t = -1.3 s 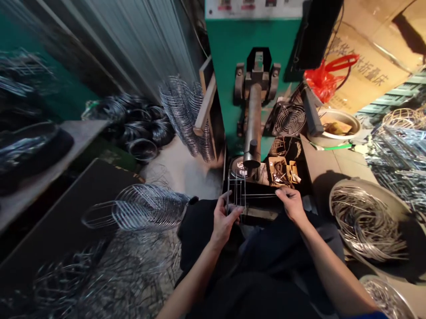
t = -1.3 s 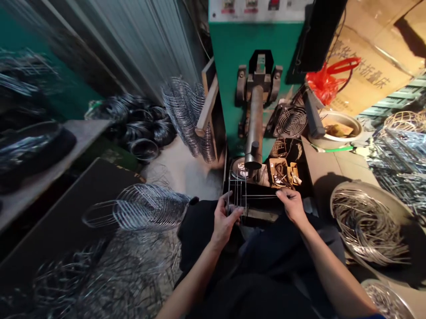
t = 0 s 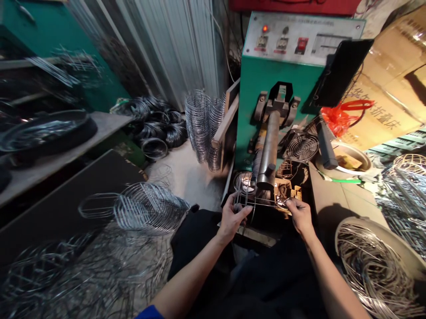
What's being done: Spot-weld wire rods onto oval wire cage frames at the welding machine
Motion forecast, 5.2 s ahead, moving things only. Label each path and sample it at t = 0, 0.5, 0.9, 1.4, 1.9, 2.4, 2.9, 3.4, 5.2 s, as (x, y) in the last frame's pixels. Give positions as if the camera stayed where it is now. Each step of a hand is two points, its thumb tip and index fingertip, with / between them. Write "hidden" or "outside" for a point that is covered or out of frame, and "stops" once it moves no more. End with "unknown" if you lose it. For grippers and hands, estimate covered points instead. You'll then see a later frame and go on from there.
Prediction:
oval wire cage frame: (244, 202) (247, 200) (249, 198) (250, 201) (246, 202) (243, 215) (240, 215) (243, 207) (241, 218)
curved wire rod: (265, 201) (268, 202) (272, 205) hidden hidden (273, 230) (267, 224) (270, 218) (269, 220)
curved wire rod: hidden hidden hidden hidden (385, 256) (316, 211) (267, 214) (270, 207) (269, 211)
left hand: (252, 207)/(242, 193) (251, 203)/(242, 192) (256, 205)/(244, 191) (259, 207)/(245, 192) (255, 208)/(243, 196) (244, 235)/(234, 215) (242, 230)/(233, 214) (247, 223)/(237, 207) (242, 236)/(232, 211)
right hand: (286, 200)/(296, 212) (287, 199)/(296, 211) (324, 221)/(326, 219) (339, 239)/(344, 243) (388, 245)/(387, 252) (335, 220)/(333, 234) (291, 217)/(299, 230) (291, 210)/(294, 218) (294, 222)/(296, 231)

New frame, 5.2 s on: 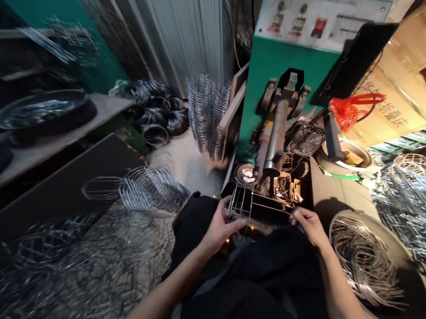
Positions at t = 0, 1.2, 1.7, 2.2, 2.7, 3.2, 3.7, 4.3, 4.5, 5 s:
oval wire cage frame: (242, 204) (246, 201) (247, 196) (249, 194) (249, 196) (248, 190) (250, 187) (254, 267) (247, 262) (250, 259)
curved wire rod: (270, 207) (268, 206) (267, 200) (269, 200) (268, 203) (267, 196) (268, 193) hidden hidden hidden
curved wire rod: (270, 198) (269, 198) (267, 193) (269, 192) (269, 196) (267, 189) (269, 187) hidden hidden hidden
left hand: (245, 219)/(234, 197) (248, 221)/(237, 199) (251, 210)/(240, 192) (252, 207)/(242, 191) (253, 208)/(242, 192) (253, 199)/(243, 186) (253, 195)/(245, 183) (233, 235)/(233, 226) (243, 212)/(247, 206) (245, 200)/(247, 198)
right hand: (293, 210)/(294, 219) (285, 199)/(294, 209) (283, 190)/(294, 199) (285, 188)/(295, 196) (283, 195)/(288, 207) (280, 188)/(287, 199) (281, 185)/(288, 195) (274, 223)/(272, 223) (262, 217)/(259, 210) (267, 206)/(265, 201)

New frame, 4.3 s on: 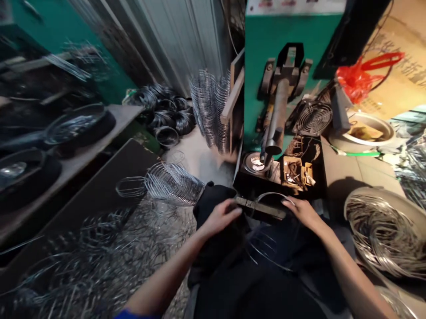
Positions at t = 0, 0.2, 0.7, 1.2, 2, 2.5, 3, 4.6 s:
oval wire cage frame: (268, 241) (262, 238) (263, 235) (266, 233) (269, 238) (268, 237) (268, 229) (247, 187)
left hand: (246, 213)/(246, 206) (254, 195)/(257, 190) (254, 184)/(257, 182) (254, 173)/(255, 174) (254, 172)/(256, 176) (254, 171)/(255, 175) (253, 172)/(255, 175) (254, 206)/(240, 197)
right hand: (285, 203)/(283, 204) (273, 198)/(270, 193) (277, 188)/(274, 184) (278, 175)/(275, 175) (280, 173)/(276, 176) (278, 172)/(276, 176) (278, 174)/(274, 173) (383, 276)/(387, 285)

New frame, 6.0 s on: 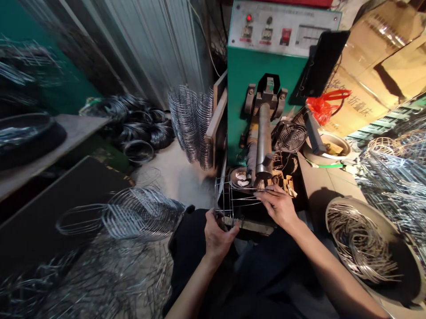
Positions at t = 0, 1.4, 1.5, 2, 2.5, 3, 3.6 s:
oval wire cage frame: (228, 200) (245, 267) (254, 270) (248, 252) (245, 249) (235, 222) (229, 204)
small bent wire piece: (256, 190) (257, 280) (265, 282) hidden hidden hidden hidden
small bent wire piece: hidden hidden hidden hidden (348, 263) (264, 219) (258, 202)
left hand: (236, 219)/(219, 210) (233, 256)/(226, 254) (235, 269)/(235, 264) (247, 272)/(246, 274) (252, 283)/(247, 273) (230, 236)/(229, 231) (224, 217)/(223, 217)
right hand: (261, 198)/(253, 196) (357, 257)/(360, 256) (367, 283)/(368, 282) outside (352, 275)/(354, 276) (270, 226)/(263, 223) (264, 209)/(256, 206)

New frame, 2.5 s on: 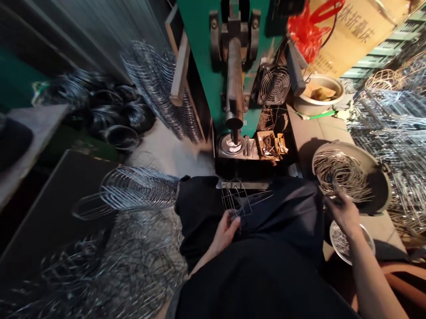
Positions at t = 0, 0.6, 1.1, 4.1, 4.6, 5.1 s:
oval wire cage frame: (236, 198) (222, 178) (213, 164) hidden hidden hidden
small bent wire piece: (326, 195) (248, 171) (239, 156) hidden hidden hidden
left hand: (242, 220)/(239, 215) (217, 190)/(217, 187) (208, 175)/(210, 176) unknown
right hand: (329, 203)/(331, 203) (253, 175)/(247, 175) (245, 161)/(237, 160) (329, 184)/(332, 182) (323, 182)/(326, 178) (381, 158)/(371, 162)

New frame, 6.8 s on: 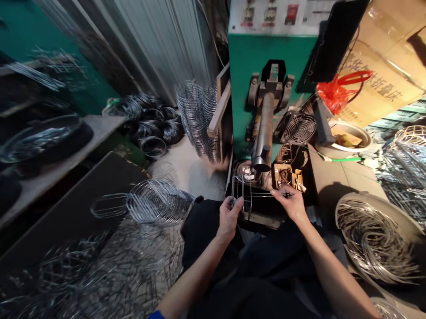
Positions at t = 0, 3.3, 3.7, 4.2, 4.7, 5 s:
oval wire cage frame: (242, 192) (239, 198) (239, 202) (235, 198) (240, 204) (240, 201)
curved wire rod: (260, 193) (262, 204) (265, 208) (261, 206) (268, 211) (267, 208)
curved wire rod: hidden hidden hidden hidden (289, 197) (271, 197)
left hand: (242, 198)/(237, 205) (239, 193)/(235, 203) (233, 192)/(233, 204) (232, 197)/(230, 208) (240, 213)/(234, 221) (240, 210)/(233, 218)
right hand: (272, 191)/(283, 200) (362, 241)/(364, 241) (364, 240)/(370, 245) unknown

